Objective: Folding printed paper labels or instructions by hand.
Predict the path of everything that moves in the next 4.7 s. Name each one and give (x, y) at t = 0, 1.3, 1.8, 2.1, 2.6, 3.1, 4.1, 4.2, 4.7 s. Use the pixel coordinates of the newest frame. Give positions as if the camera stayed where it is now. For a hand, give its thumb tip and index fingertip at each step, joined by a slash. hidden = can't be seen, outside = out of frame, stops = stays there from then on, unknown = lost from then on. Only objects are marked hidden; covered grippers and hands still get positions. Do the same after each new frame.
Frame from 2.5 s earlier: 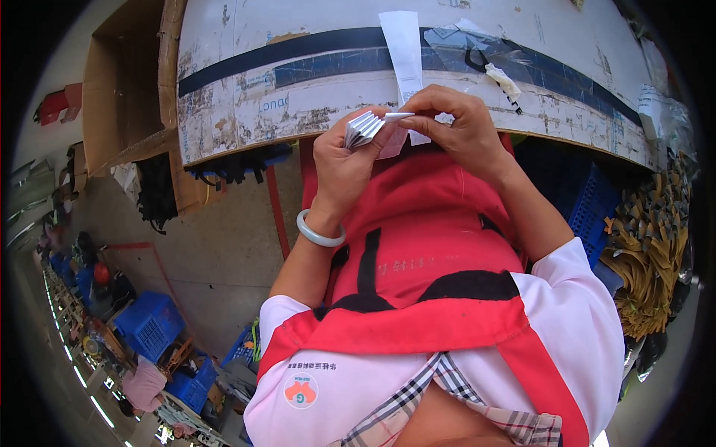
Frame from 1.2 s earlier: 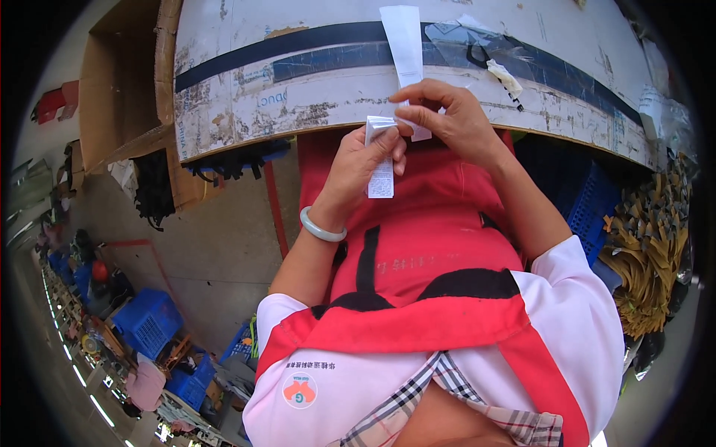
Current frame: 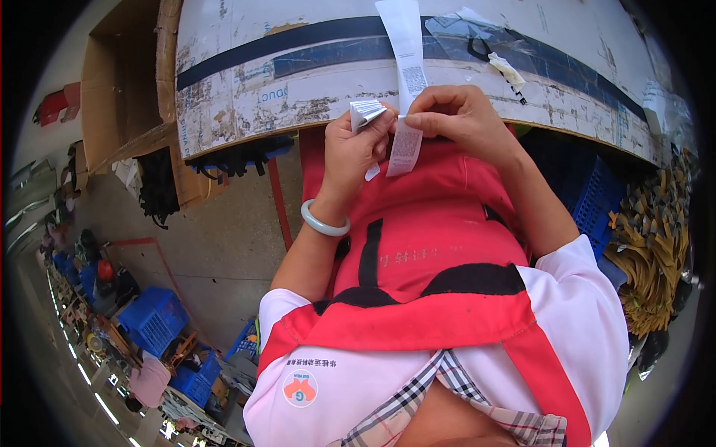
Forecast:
bundle of folded white labels: (367, 121) (379, 108) (371, 110) (368, 109) (372, 119) (377, 133) (365, 119) stops
white printed label: hidden (417, 62) (414, 72) (398, 100) (405, 138) (382, 156) hidden hidden hidden
white printed label: hidden hidden hidden hidden hidden hidden (395, 123) (394, 128) (411, 160)
left hand: (389, 117)/(394, 116) (396, 107)/(400, 96) (389, 104)/(387, 91) (384, 106)/(388, 93) (387, 121)/(394, 114) (385, 114)/(408, 120) (390, 116)/(387, 105) (387, 116)/(385, 105) (387, 118)/(395, 121)
right hand: (412, 120)/(410, 118) (432, 58)/(427, 42) (419, 66)/(417, 54) (413, 97)/(407, 84) (411, 119)/(410, 116) (411, 70)/(406, 59) (410, 113)/(405, 101) (409, 113)/(404, 103) (415, 135)/(410, 139)

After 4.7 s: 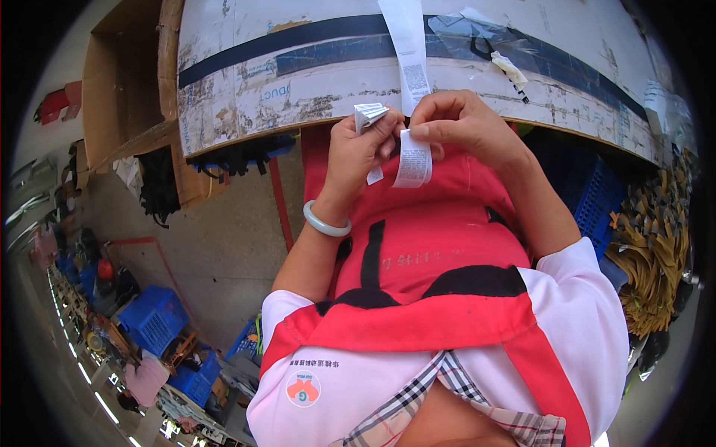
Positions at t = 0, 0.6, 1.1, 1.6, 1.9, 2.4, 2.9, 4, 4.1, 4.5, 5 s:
bundle of folded white labels: (369, 121) (384, 143) (386, 144) (386, 143) (393, 142) (392, 155) (397, 156) (407, 113) (388, 123) (370, 141) (366, 135)
white printed label: (414, 158) (389, 168) hidden hidden hidden hidden hidden hidden hidden hidden hidden
left hand: (391, 116)/(398, 119) (407, 143)/(409, 142) (404, 140)/(410, 142) (403, 143)/(408, 146) (406, 142)/(415, 146) (410, 159)/(414, 169) (406, 159)/(410, 166) (421, 115)/(436, 124) (400, 118)/(419, 125) (379, 128)/(397, 134) (378, 123)/(395, 128)
right hand: (418, 132)/(413, 137) (406, 131)/(403, 127) (407, 129)/(406, 123) (409, 133)/(410, 128) (409, 140)/(406, 127) (409, 147)/(396, 126) (405, 174)/(391, 139) (410, 158)/(403, 158) (411, 190)/(410, 184) (509, 74)/(511, 63) (501, 71)/(506, 60)

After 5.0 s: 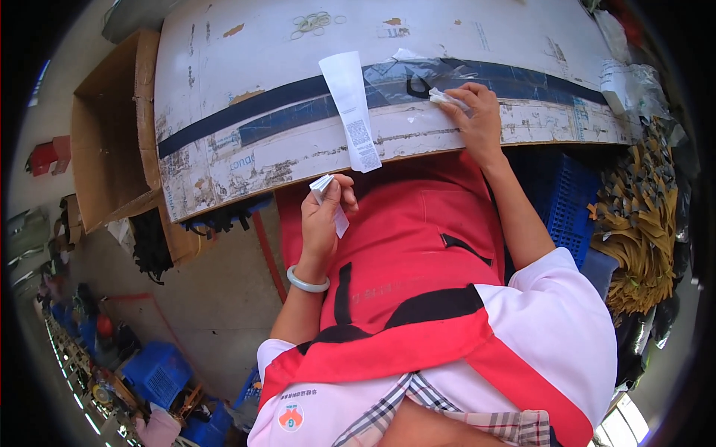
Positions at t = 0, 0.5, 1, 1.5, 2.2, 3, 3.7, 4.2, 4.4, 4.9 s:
bundle of folded white labels: (324, 193) (321, 187) (313, 170) (313, 181) (320, 183) (332, 89) (349, 151) (319, 167) (327, 175) (330, 180)
white printed label: hidden (357, 115) (340, 178) (344, 183) (357, 218) hidden hidden hidden hidden hidden
white printed label: hidden hidden hidden hidden hidden hidden hidden (355, 150) (351, 169) (358, 187)
left hand: (333, 180)/(349, 182) (334, 178)/(348, 176) (338, 166)/(331, 155) (338, 176)/(335, 166) (333, 171)/(346, 176) (326, 98)/(329, 96) (342, 158)/(354, 147) (335, 151)/(333, 140) (351, 169)/(347, 155) (351, 174)/(350, 168)
right hand: (444, 104)/(447, 91) (355, 112)/(351, 104) (348, 150)/(342, 143) (354, 167)/(351, 156) (357, 194)/(356, 198) (379, 91)/(374, 86) (392, 139)/(385, 136) (363, 147)/(358, 138) (364, 160)/(359, 149) (363, 167)/(363, 162)

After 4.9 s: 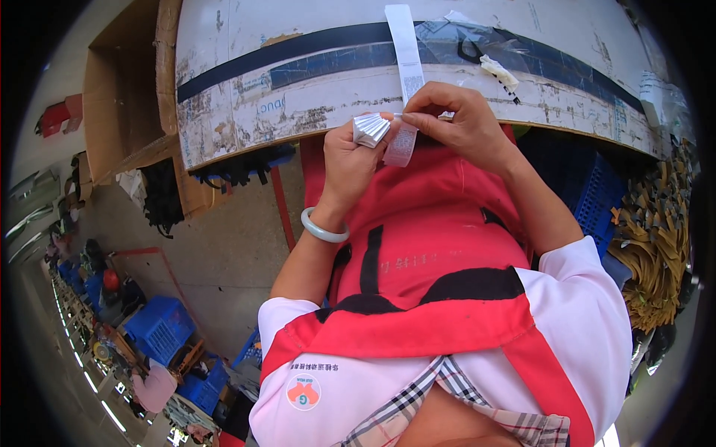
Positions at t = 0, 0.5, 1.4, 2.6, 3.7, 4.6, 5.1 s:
bundle of folded white labels: (370, 130) (381, 149) (389, 161) (398, 157) (367, 119) (366, 132) (362, 122)
white printed label: (401, 141) (396, 175) (397, 189) hidden hidden hidden hidden
white printed label: hidden hidden hidden hidden (396, 117) (392, 170) hidden
left hand: (395, 126)/(394, 120) (396, 133)/(415, 148) (406, 152)/(412, 158) (409, 157)/(411, 171) (389, 121)/(387, 104) (384, 124)/(393, 129) (384, 119)/(396, 121)
right hand: (409, 120)/(409, 116) (402, 137)/(399, 135) (403, 147)/(402, 138) (407, 156)/(412, 151) (407, 111)/(398, 98) (406, 149)/(404, 150) (414, 75)/(408, 63)

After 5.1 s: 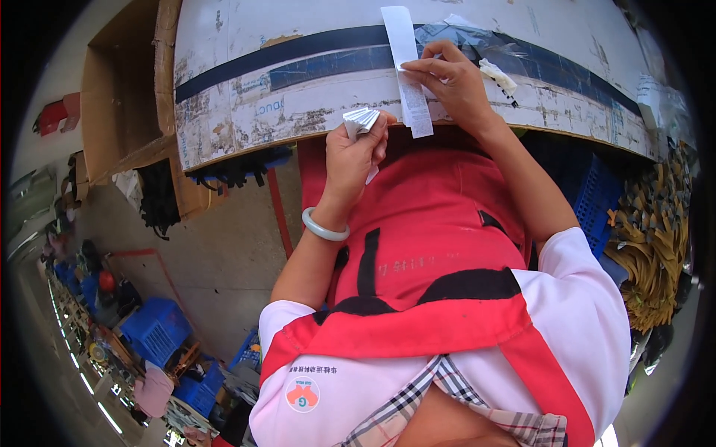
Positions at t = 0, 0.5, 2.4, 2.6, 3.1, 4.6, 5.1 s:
bundle of folded white labels: (360, 124) (366, 119) (377, 139) (373, 142) (361, 124) (384, 160) (387, 164)
white printed label: (408, 76) (408, 89) (386, 163) (378, 167) hidden hidden hidden
white printed label: hidden hidden hidden (407, 75) (391, 120) hidden hidden
left hand: (383, 121)/(394, 123) (390, 117)/(384, 108) (382, 124)/(404, 134) (386, 125)/(406, 130) (384, 122)/(383, 106) (403, 166)/(408, 166) (405, 171)/(406, 171)
right hand: (413, 77)/(407, 65) (414, 76)/(409, 67) (399, 129)/(397, 133) (413, 77)/(408, 65) (405, 112)/(399, 102) (408, 155)/(404, 147) (415, 167)/(411, 159)

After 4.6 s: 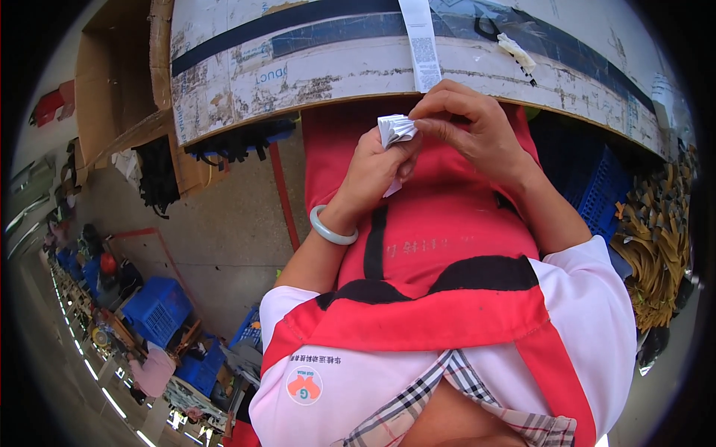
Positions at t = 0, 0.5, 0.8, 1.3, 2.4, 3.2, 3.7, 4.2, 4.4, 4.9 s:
bundle of folded white labels: (396, 132) (399, 136) (397, 138) (400, 138) (407, 141) (406, 140) (405, 140) (403, 140) (404, 141) (413, 148)
left hand: (415, 140)/(420, 139) (418, 145)/(419, 145) (415, 150)/(415, 147) (420, 148)/(418, 147) (420, 155)/(422, 151) (425, 147)/(425, 154) (422, 150)/(423, 154) (423, 144)/(423, 154) (422, 141)/(424, 154) (433, 154)/(441, 165)
right hand: (422, 127)/(418, 118) (429, 141)/(425, 132) (423, 143)/(422, 135) (427, 138)/(423, 131) (426, 140)/(421, 131) (427, 138)/(427, 129) (427, 139)/(424, 131) (428, 137)/(427, 128) (431, 142)/(429, 130) (425, 137)/(425, 139)

